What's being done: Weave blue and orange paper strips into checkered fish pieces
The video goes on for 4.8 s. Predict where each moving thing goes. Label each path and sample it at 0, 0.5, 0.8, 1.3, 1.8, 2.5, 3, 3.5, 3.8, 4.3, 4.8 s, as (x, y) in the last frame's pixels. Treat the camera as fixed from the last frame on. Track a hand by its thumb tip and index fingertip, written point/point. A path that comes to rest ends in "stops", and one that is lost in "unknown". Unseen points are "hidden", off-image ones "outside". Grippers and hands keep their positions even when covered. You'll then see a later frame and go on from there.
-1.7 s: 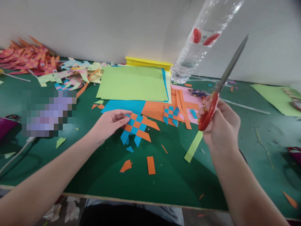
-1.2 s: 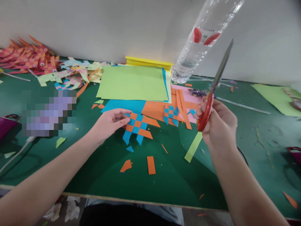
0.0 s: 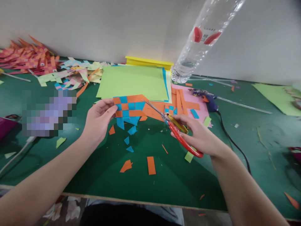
scissors with red and yellow handles: (174, 126) (174, 126) (174, 126) (175, 126) (175, 125) (174, 125) (173, 122) (171, 127) (167, 136) (167, 138) (165, 138)
blue and orange woven paper fish: (125, 109) (127, 110) (127, 111) (127, 111) (127, 111) (127, 111) (126, 110) (125, 106) (124, 104) (131, 108) (132, 109)
left hand: (119, 106)/(118, 102) (120, 107)/(118, 105) (120, 108)/(119, 105) (120, 108)/(120, 105) (121, 108)/(120, 105) (120, 108)/(120, 105) (120, 108)/(118, 104) (121, 107)/(116, 102) (118, 105)/(114, 102) (124, 110)/(119, 107) (125, 112)/(119, 107)
right hand: (170, 132)/(168, 120) (173, 132)/(168, 121) (172, 134)/(167, 122) (172, 134)/(168, 125) (172, 133)/(167, 126) (172, 132)/(167, 127) (172, 129)/(169, 122) (172, 138)/(167, 124) (170, 147)/(165, 131) (170, 147)/(162, 131) (168, 146)/(161, 132)

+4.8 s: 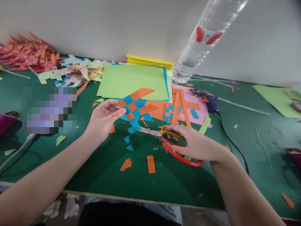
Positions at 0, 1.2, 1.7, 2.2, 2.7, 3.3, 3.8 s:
scissors with red and yellow handles: (166, 137) (173, 130) (185, 108) (183, 110) (186, 113) stops
blue and orange woven paper fish: (133, 108) (131, 113) (137, 125) (138, 132) (140, 133) (144, 132) (144, 132)
left hand: (126, 111)/(120, 106) (128, 111)/(126, 109) (132, 120)/(132, 116) (133, 125)/(135, 124) (134, 125)/(135, 122) (132, 121)/(134, 121) (96, 94)/(97, 87)
right hand: (168, 145)/(161, 131) (175, 138)/(168, 127) (184, 115)/(189, 107) (183, 117)/(190, 114) (173, 119)/(170, 113) (154, 130)/(152, 130) (158, 128)/(155, 129)

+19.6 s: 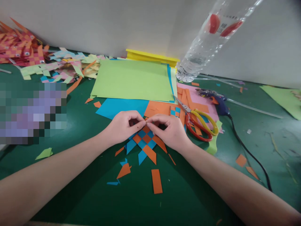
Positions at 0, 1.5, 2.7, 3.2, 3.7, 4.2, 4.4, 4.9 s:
right hand: (147, 124)/(145, 126) (150, 124)/(145, 124) (148, 123)/(145, 122) (149, 123)/(145, 122) (160, 113)/(159, 115) (163, 110)/(163, 110) (162, 112)/(160, 108) (152, 125)/(148, 126)

